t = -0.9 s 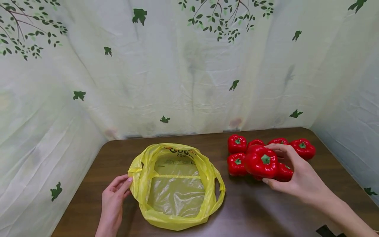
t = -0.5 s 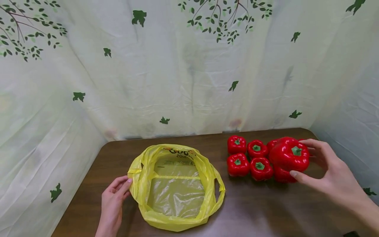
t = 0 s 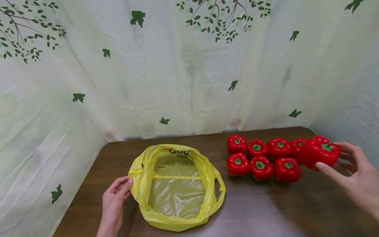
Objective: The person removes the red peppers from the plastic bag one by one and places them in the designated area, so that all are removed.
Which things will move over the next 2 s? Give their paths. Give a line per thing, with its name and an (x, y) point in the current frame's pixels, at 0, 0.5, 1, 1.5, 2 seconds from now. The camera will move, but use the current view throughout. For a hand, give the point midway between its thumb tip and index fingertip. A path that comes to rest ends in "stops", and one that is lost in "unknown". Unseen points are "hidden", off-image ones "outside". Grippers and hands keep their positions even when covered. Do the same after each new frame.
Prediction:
red bell pepper: (319, 153) (324, 166) (317, 168) (312, 167) (311, 167)
right hand: (320, 151) (327, 165) (320, 167) (314, 167) (313, 167)

